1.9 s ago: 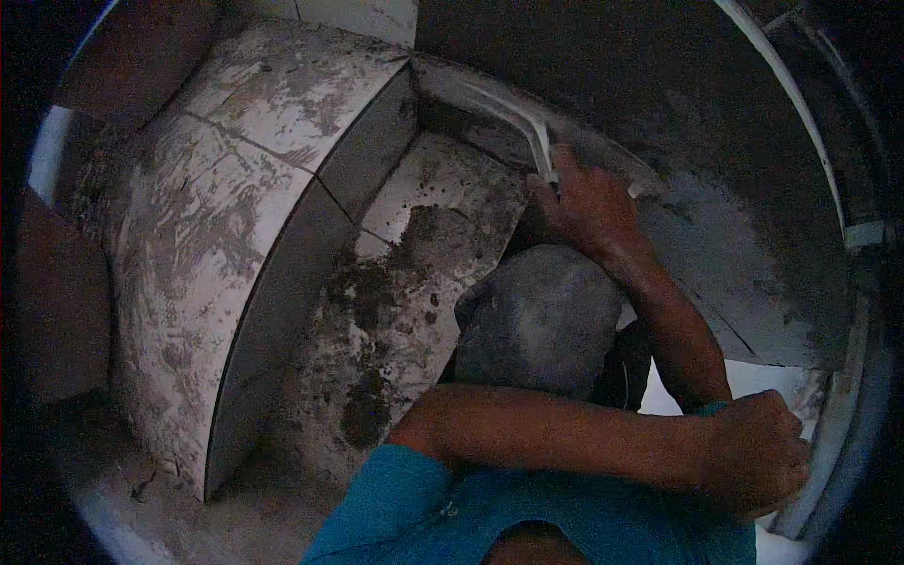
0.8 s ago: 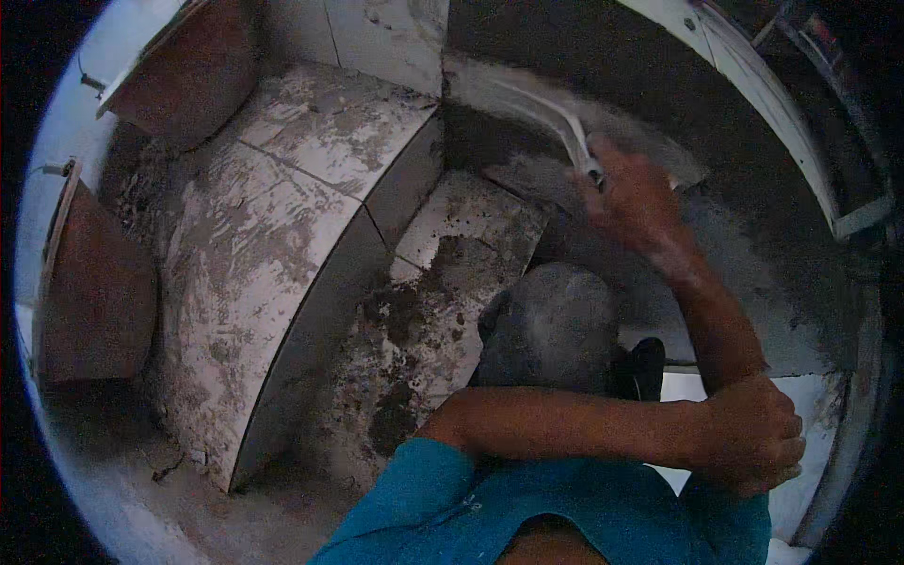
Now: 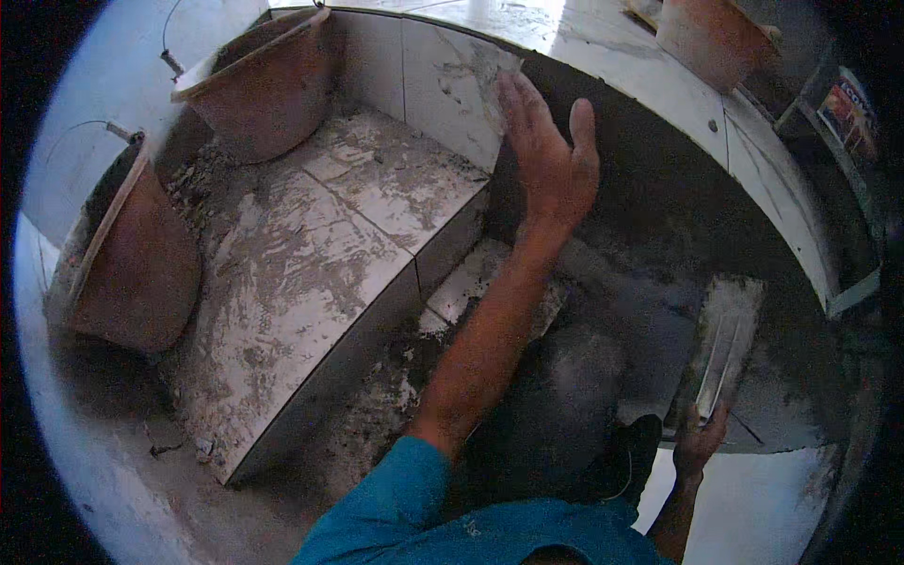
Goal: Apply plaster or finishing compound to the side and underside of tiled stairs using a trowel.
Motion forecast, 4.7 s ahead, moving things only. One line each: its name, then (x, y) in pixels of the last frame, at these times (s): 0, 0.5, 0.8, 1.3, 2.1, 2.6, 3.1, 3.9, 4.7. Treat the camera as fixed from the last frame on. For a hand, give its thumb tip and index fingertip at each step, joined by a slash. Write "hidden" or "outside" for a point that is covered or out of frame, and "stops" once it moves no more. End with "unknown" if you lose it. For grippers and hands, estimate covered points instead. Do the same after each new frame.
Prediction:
rectangular plastering trowel with white handle: (720, 360) (714, 372) (712, 374) (709, 376) (699, 116) (654, 97) (646, 108) (576, 17) (665, 115)
left hand: (581, 123)/(530, 96) (583, 83)/(504, 54) (601, 105)/(528, 68) (605, 90)/(523, 63) (723, 431)/(720, 426) (683, 448)/(676, 444) (676, 468)/(673, 466) (678, 470)/(675, 468) (672, 478)/(675, 475)
right hand: (698, 404)/(713, 393) (691, 414)/(701, 407) (690, 416)/(701, 407) (684, 418)/(695, 412) (721, 191)/(744, 166) (696, 166)/(715, 143) (665, 193)/(688, 161) (575, 103)/(606, 75) (682, 193)/(704, 162)

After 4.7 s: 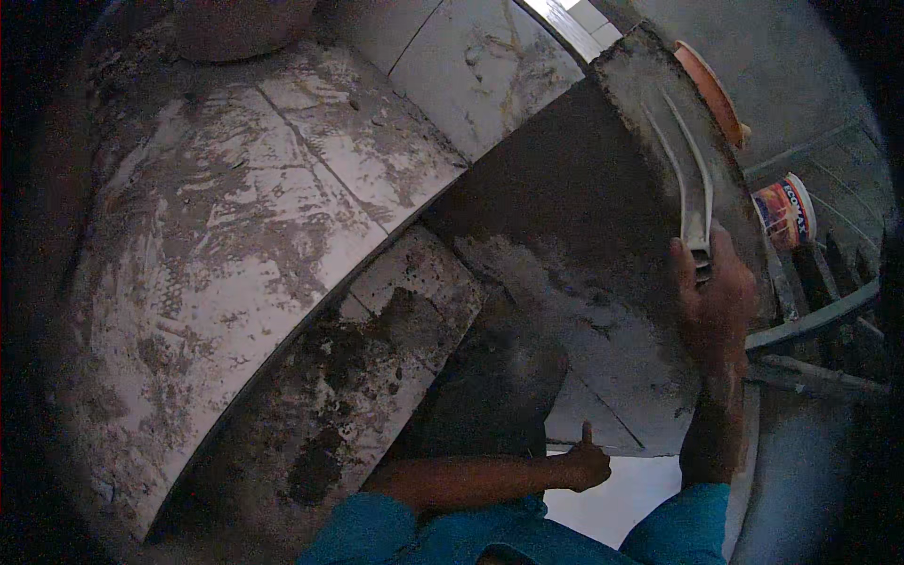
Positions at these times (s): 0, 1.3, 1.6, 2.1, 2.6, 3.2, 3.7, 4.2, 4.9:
rectangular plastering trowel with white handle: (689, 181) (589, 171) (554, 198) (604, 202) (670, 223) (678, 299) (658, 323) (657, 338) (566, 320)
left hand: (583, 475)/(585, 472) (594, 480)/(593, 473) (596, 480)/(593, 475) (605, 473)/(609, 471) (577, 476)/(575, 470) (564, 478)/(563, 474) (539, 478)/(536, 473) (523, 497)/(523, 494) (508, 494)/(502, 490)
right hand: (684, 246)/(702, 227) (571, 235)/(594, 229) (537, 249)/(557, 238) (578, 277)/(596, 263) (666, 280)/(665, 279) (656, 342)/(664, 334) (641, 364)/(645, 359) (639, 363)/(651, 358) (579, 352)/(592, 348)

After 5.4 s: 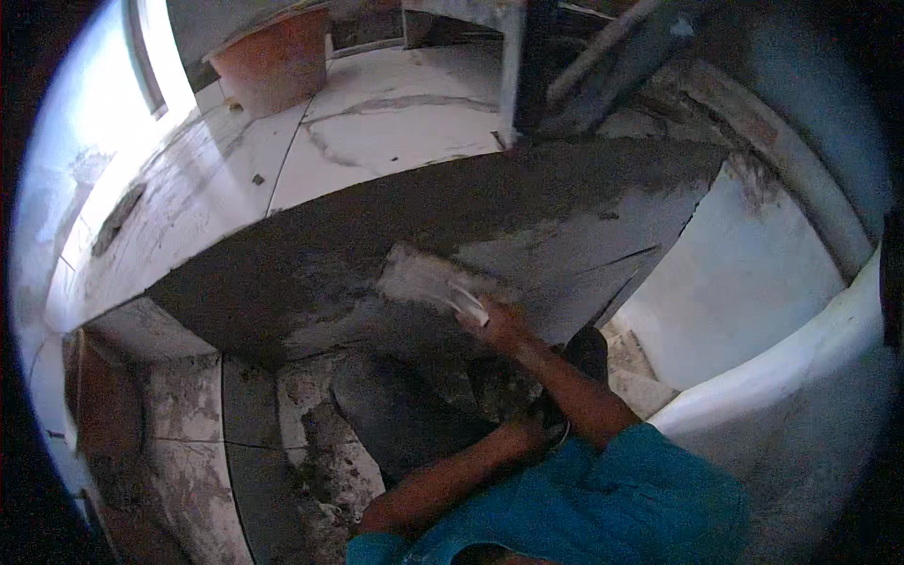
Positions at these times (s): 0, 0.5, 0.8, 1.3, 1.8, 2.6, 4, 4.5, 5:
rectangular plastering trowel with white handle: (449, 288) (509, 299) (619, 206) (633, 226) (547, 248) (527, 241) (488, 252) (481, 243) (464, 244)
left hand: (547, 448)/(559, 425) (530, 451)/(538, 402) (531, 448)/(533, 411) (540, 429)/(535, 412) (546, 428)/(535, 416) (539, 430)/(534, 415) (537, 431)/(535, 417) (542, 429)/(537, 412) (535, 431)/(532, 412)
right hand: (477, 310)/(483, 299) (518, 319)/(521, 309) (611, 236)/(603, 242) (617, 253)/(605, 250) (550, 289)/(545, 288) (533, 281)/(536, 283) (514, 299)/(506, 297) (513, 285)/(510, 278) (495, 295)/(492, 290)

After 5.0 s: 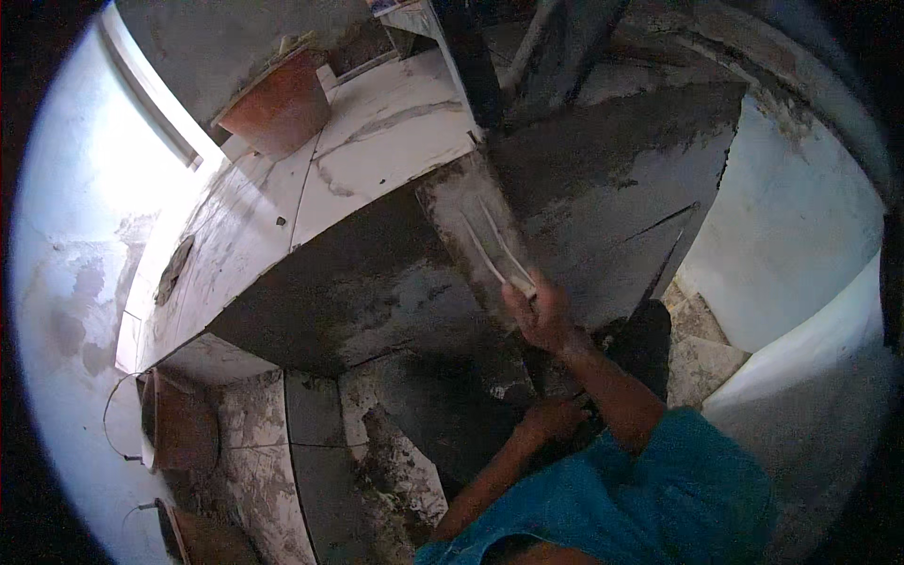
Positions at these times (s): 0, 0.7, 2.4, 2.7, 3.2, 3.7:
rectangular plastering trowel with white handle: (480, 240) (473, 224) (509, 302) (569, 244) (590, 169) (546, 186)
right hand: (514, 285)/(517, 280) (499, 266)/(505, 260) (567, 334)/(562, 309) (620, 221)/(600, 224) (605, 103)/(618, 142) (520, 124)/(549, 146)

